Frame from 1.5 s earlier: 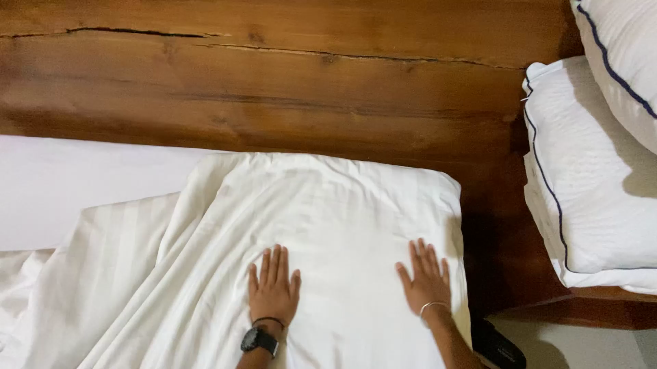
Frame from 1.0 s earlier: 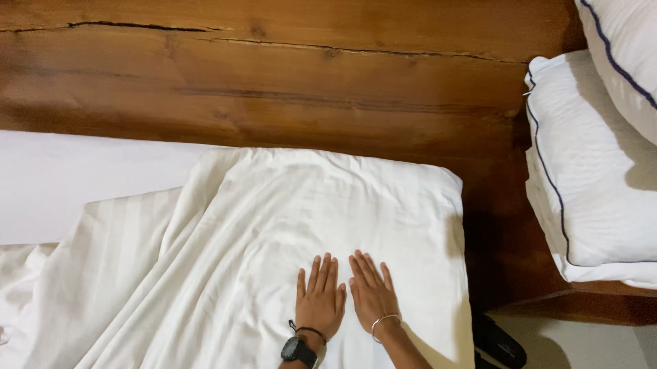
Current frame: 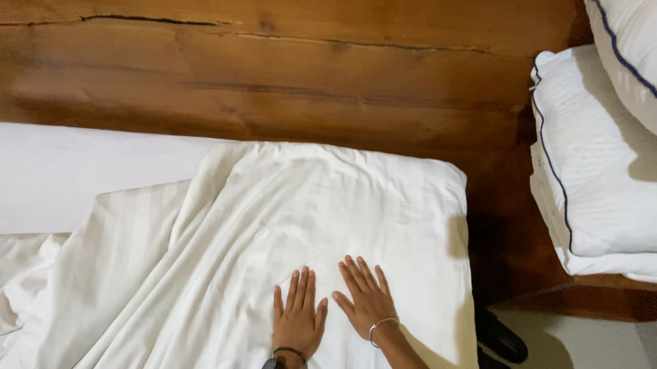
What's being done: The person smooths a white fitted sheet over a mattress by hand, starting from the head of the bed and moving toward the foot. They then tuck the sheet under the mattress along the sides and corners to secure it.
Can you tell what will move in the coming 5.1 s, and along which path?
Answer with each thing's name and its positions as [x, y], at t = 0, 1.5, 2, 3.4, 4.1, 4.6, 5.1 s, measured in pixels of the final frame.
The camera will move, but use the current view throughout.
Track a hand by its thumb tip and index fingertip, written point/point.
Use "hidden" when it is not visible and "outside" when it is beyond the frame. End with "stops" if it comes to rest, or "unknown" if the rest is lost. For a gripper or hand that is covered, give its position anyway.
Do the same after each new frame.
white striped bed sheet: [262, 275] [272, 266] [280, 244] [273, 271] [265, 318] [263, 317] outside
left hand: [325, 300]/[310, 272] [339, 248]/[323, 223] [339, 204]/[325, 189] [322, 260]/[310, 236] [343, 339]/[320, 310] [342, 337]/[324, 310] outside
right hand: [335, 293]/[343, 264] [355, 263]/[356, 239] [352, 214]/[357, 195] [394, 256]/[404, 233] [385, 336]/[386, 297] outside/[406, 335] outside

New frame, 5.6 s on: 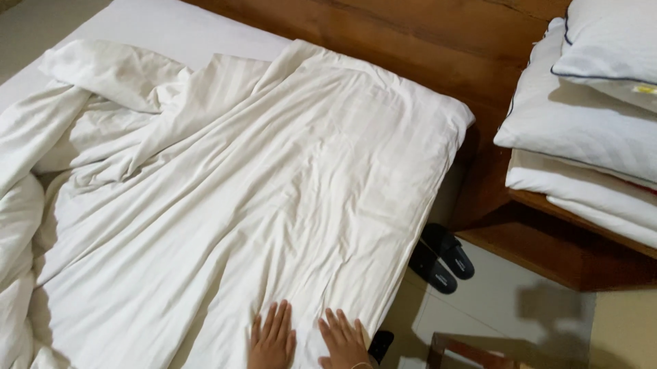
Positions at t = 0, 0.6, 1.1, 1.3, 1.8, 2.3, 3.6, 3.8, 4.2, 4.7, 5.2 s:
white striped bed sheet: [221, 210] [208, 220] [209, 223] [202, 227] [180, 248] [174, 258] [170, 249] [168, 249] [177, 243] [178, 241] [179, 229]
left hand: [294, 332]/[286, 306] [281, 363]/[276, 337] [282, 366]/[276, 338] [281, 366]/[275, 337] [279, 367]/[280, 340] outside [185, 320]/[179, 319] [181, 325]/[170, 319] [181, 323]/[178, 310] [182, 316]/[170, 319] [211, 278]/[209, 279]
right hand: [323, 358]/[322, 318] outside/[312, 350] outside/[314, 355] outside/[308, 361] outside/[320, 364] outside outside outside outside outside outside

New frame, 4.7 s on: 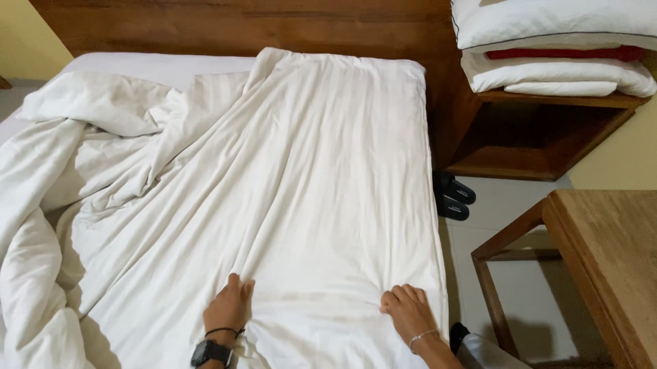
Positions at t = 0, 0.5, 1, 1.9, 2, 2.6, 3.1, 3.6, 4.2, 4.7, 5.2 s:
white striped bed sheet: [228, 211] [225, 201] [225, 192] [221, 185] [222, 185] [226, 184] [224, 199] [231, 198] [237, 195] [234, 201] [234, 207]
left hand: [250, 283]/[238, 292] [264, 241]/[259, 249] [317, 232]/[301, 214] [301, 220]/[292, 198] [316, 211]/[310, 192] [316, 218]/[300, 199] [316, 247]/[301, 229] [322, 269]/[304, 247] [325, 274]/[306, 253] [324, 274]/[306, 254] [301, 297]/[286, 273]
right hand: [382, 308]/[386, 310] [388, 278]/[382, 282] [332, 231]/[342, 213] [375, 236]/[392, 210] [348, 222]/[352, 198] [364, 183]/[381, 173] [391, 243]/[396, 222] [358, 263]/[376, 243] [348, 269]/[354, 246] [416, 258]/[428, 240] [346, 315]/[345, 288]

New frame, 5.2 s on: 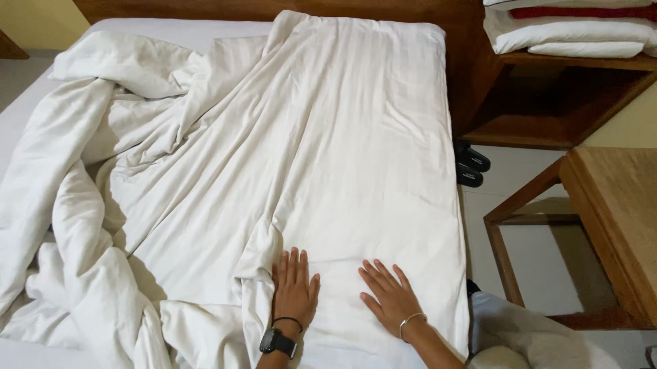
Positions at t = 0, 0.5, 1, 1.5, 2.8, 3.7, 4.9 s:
white striped bed sheet: [250, 184] [251, 187] [246, 182] [253, 170] [266, 129] [263, 136] [255, 173]
left hand: [317, 276]/[302, 252] [302, 281]/[281, 258] [314, 285]/[295, 262] [362, 259]/[360, 251] [337, 184]/[328, 163] [341, 186]/[332, 165] [363, 270]/[350, 240]
right hand: [362, 294]/[361, 269] [332, 299]/[334, 273] [354, 289]/[362, 260] [413, 273]/[410, 253] [357, 122]/[364, 110] [354, 164]/[366, 150] [380, 266]/[396, 243]

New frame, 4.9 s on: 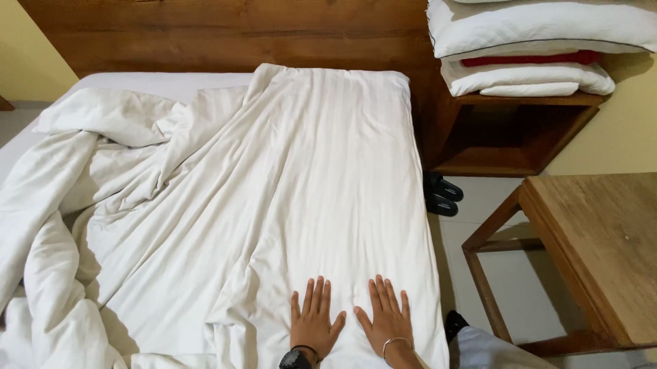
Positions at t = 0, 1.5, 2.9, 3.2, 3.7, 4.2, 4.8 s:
white striped bed sheet: [228, 219] [226, 204] [235, 197] [236, 197] [233, 197] [234, 194] [240, 204]
left hand: [341, 313]/[325, 282] [346, 321]/[337, 289] [356, 305]/[349, 290] [354, 247]/[347, 226] [272, 222]/[265, 210] [245, 224]/[242, 219] [282, 256]/[268, 238]
right hand: [358, 308]/[374, 282] [394, 251]/[412, 234] [357, 273]/[369, 252] [358, 277]/[369, 252] [357, 277]/[367, 252] [358, 275]/[369, 250] [361, 280]/[380, 255]

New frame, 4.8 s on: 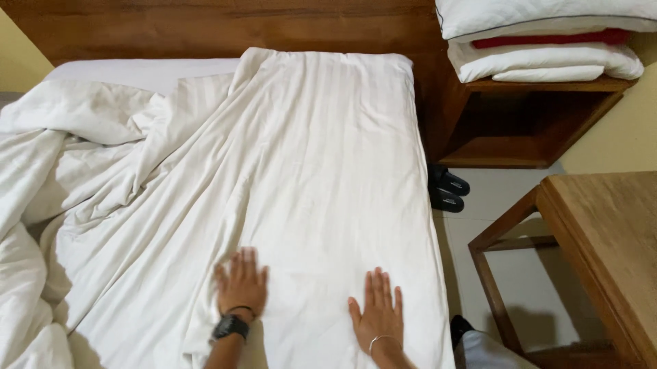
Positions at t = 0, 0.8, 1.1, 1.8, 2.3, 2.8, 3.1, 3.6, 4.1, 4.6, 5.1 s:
white striped bed sheet: [214, 215] [209, 231] [218, 232] [207, 250] [207, 247] [207, 248] [204, 259] [199, 280] [201, 285] [213, 271] [213, 280]
left hand: [264, 269]/[250, 249] [330, 325]/[319, 296] [293, 329]/[274, 302] [322, 356]/[303, 329] [322, 358]/[304, 328] [322, 358]/[305, 327] [320, 362]/[305, 331] outside outside outside outside
right hand: [351, 299]/[372, 273] [343, 329]/[351, 299] [385, 335]/[402, 305] [345, 360]/[356, 328] [376, 321]/[392, 293] [362, 345]/[380, 308] [387, 340]/[404, 310] outside/[384, 364] outside outside outside

